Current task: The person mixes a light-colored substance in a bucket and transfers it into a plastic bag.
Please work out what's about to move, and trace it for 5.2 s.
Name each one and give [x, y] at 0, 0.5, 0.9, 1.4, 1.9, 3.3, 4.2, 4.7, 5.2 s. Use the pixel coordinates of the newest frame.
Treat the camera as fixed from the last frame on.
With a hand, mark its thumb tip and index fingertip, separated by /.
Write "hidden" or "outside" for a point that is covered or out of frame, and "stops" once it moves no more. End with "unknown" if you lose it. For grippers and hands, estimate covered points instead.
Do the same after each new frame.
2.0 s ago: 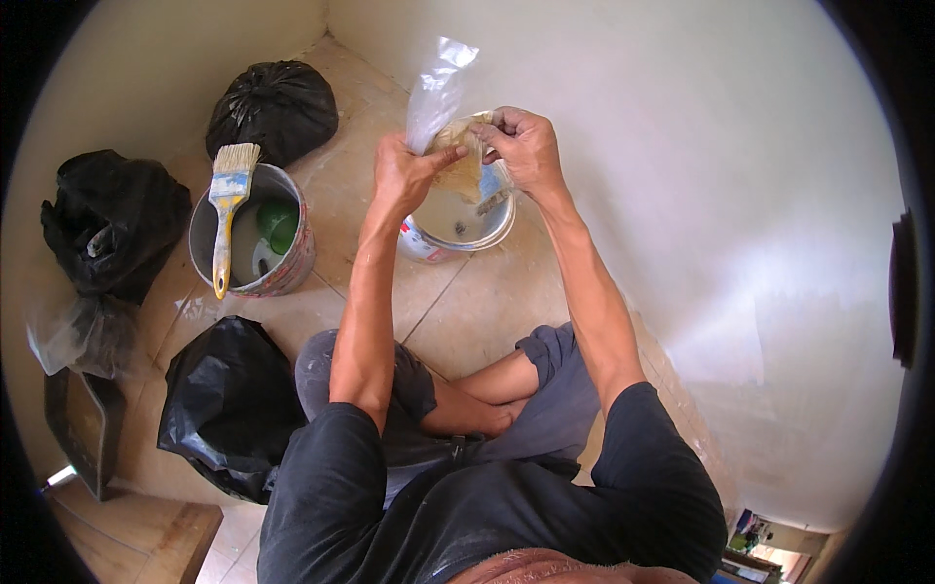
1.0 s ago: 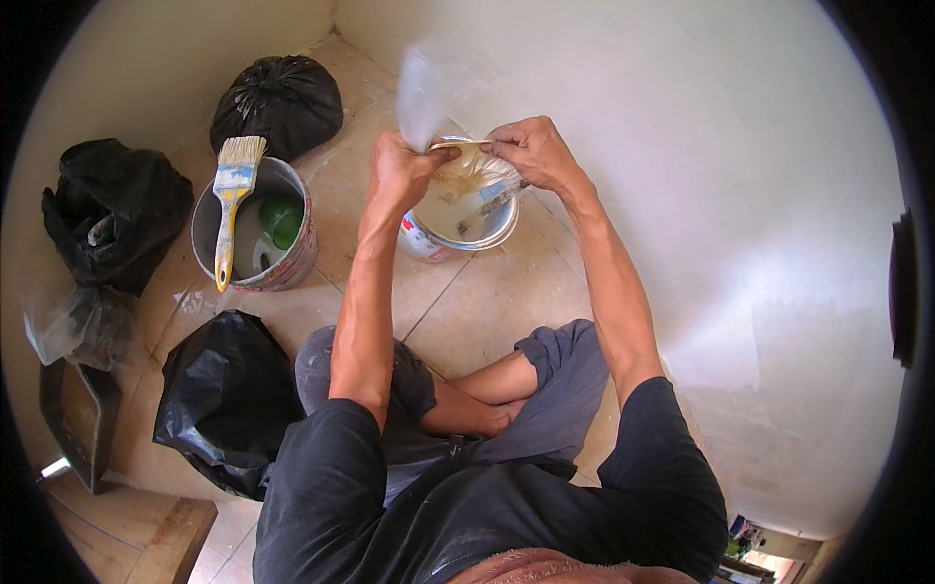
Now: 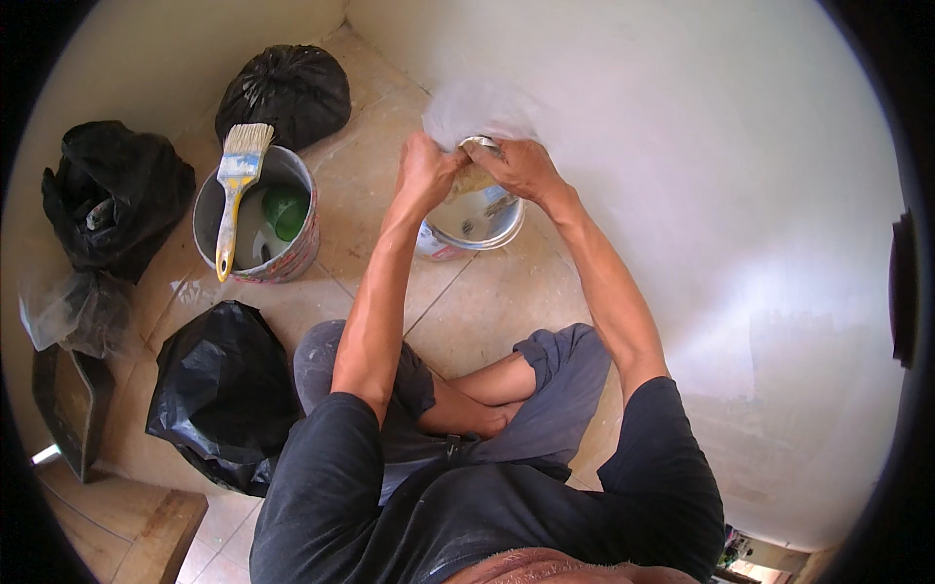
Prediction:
clear plastic bag with cream-colored paste: [470, 149] [492, 162] [433, 137] [438, 161] [447, 180] [470, 159] [462, 151] [464, 168] [478, 171]
left hand: [470, 144]/[461, 139] [485, 157]/[480, 135] [434, 121]/[430, 121] [447, 178]/[436, 152] [427, 177]/[419, 173] [474, 139]/[466, 137] [464, 153]/[444, 151] [472, 154]/[453, 161] [477, 152]/[465, 154]
right hand: [479, 145]/[473, 142] [493, 159]/[488, 147] [465, 158]/[473, 152] [460, 170]/[470, 164] [482, 170]/[491, 162] [466, 169]/[473, 164] [466, 176]/[484, 187] [470, 163]/[476, 161] [466, 184]/[480, 181]

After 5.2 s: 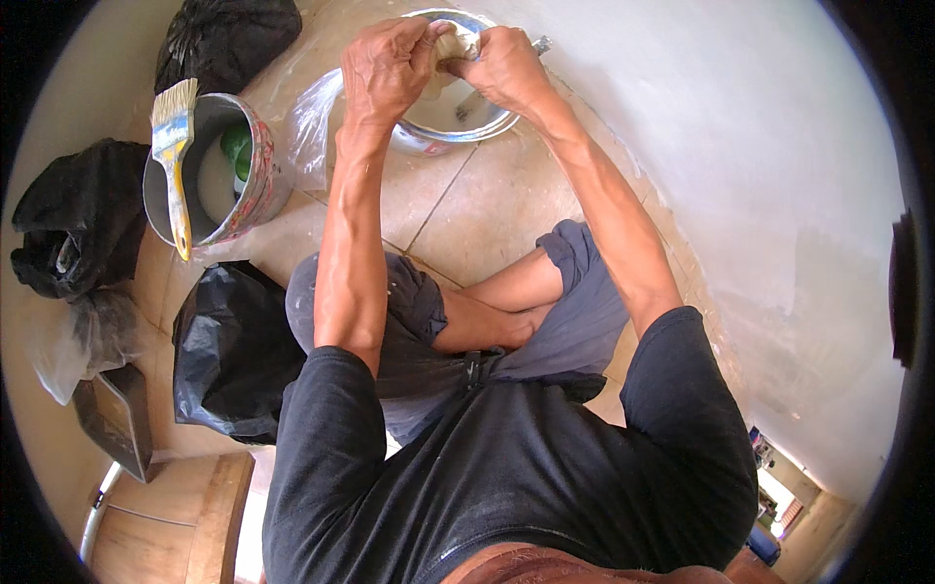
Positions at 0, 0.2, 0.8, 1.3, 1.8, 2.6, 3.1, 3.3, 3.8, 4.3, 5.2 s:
clear plastic bag with cream-colored paste: [453, 50] [453, 50] [445, 56] [452, 73] [445, 65] [446, 69] [435, 50] [444, 51] [434, 67] [436, 72] [446, 61]
left hand: [443, 27]/[430, 32] [446, 27]/[429, 33] [448, 28]/[431, 34] [451, 35]/[443, 32] [454, 30]/[436, 32] [439, 44]/[443, 37] [423, 28]/[408, 23] [415, 42]/[405, 36] [420, 45]/[415, 42] [425, 62]/[418, 53] [438, 54]/[427, 39]
right hand: [443, 67]/[461, 61] [437, 76]/[462, 64] [454, 38]/[455, 28] [453, 59]/[462, 49] [445, 53]/[450, 39] [466, 54]/[461, 46] [446, 80]/[462, 58] [478, 81]/[486, 57] [441, 48]/[447, 42] [442, 50]/[444, 47] [462, 34]/[459, 36]

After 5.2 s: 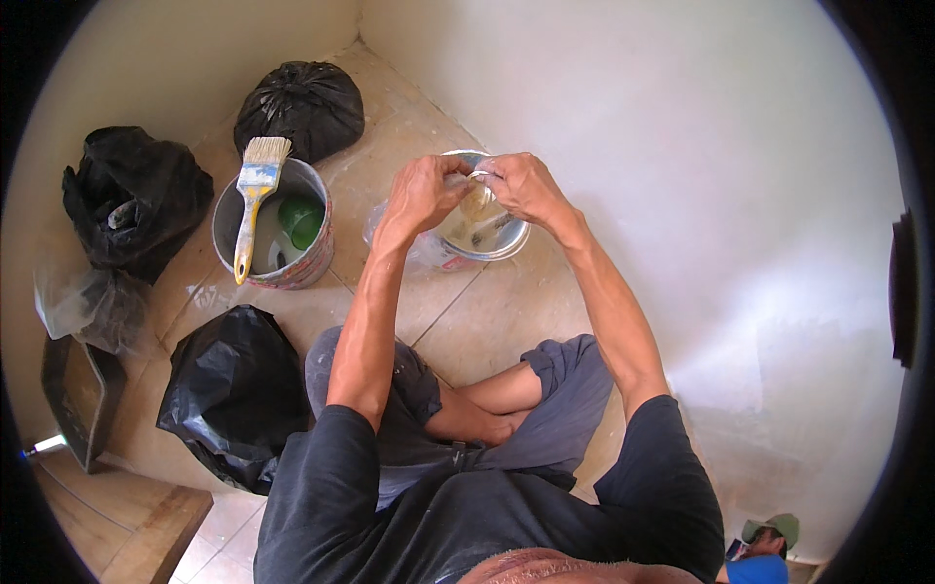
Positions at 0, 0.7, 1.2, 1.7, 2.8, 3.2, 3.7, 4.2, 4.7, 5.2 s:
left hand: [470, 188]/[463, 174] [460, 179]/[462, 173] [464, 179]/[465, 166] [454, 187]/[453, 174] [453, 188]/[461, 180] [449, 192]/[461, 178] [451, 187]/[460, 172] [461, 195]/[457, 190] [464, 195]/[459, 193] [468, 195]/[464, 190]
right hand: [490, 175]/[487, 176] [469, 188]/[478, 182] [480, 178]/[479, 176] [495, 189]/[490, 183] [477, 205]/[486, 196] [496, 198]/[493, 193] [502, 198]/[498, 192] [488, 199]/[490, 199] [484, 192]/[485, 192] [475, 175]/[480, 192]

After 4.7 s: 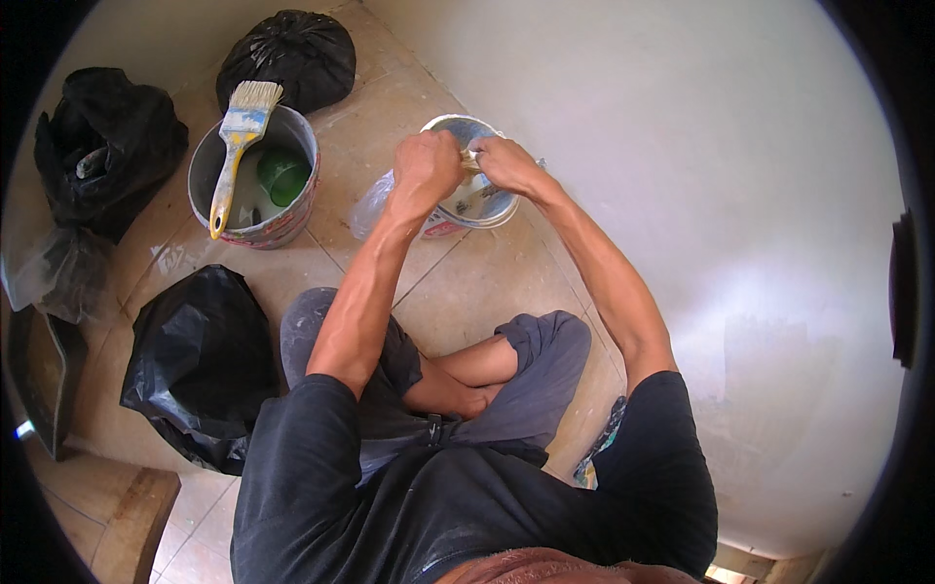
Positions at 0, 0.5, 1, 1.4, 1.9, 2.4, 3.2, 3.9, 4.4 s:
clear plastic bag with cream-colored paste: [467, 161] [473, 161] [474, 176] [499, 230] [505, 222] [486, 161] [477, 170] stops
left hand: [455, 161]/[449, 158] [460, 160]/[455, 155] [521, 216]/[493, 187] [468, 177]/[469, 178] [378, 124]/[400, 102] [380, 119]/[399, 97] stops
right hand: [475, 159]/[475, 159] [467, 142]/[469, 160] [488, 170]/[489, 176] [476, 170]/[480, 171] [476, 165]/[481, 162] [487, 153]/[496, 166] [478, 164]/[483, 171] [483, 169]/[480, 169] [475, 173]/[478, 178]

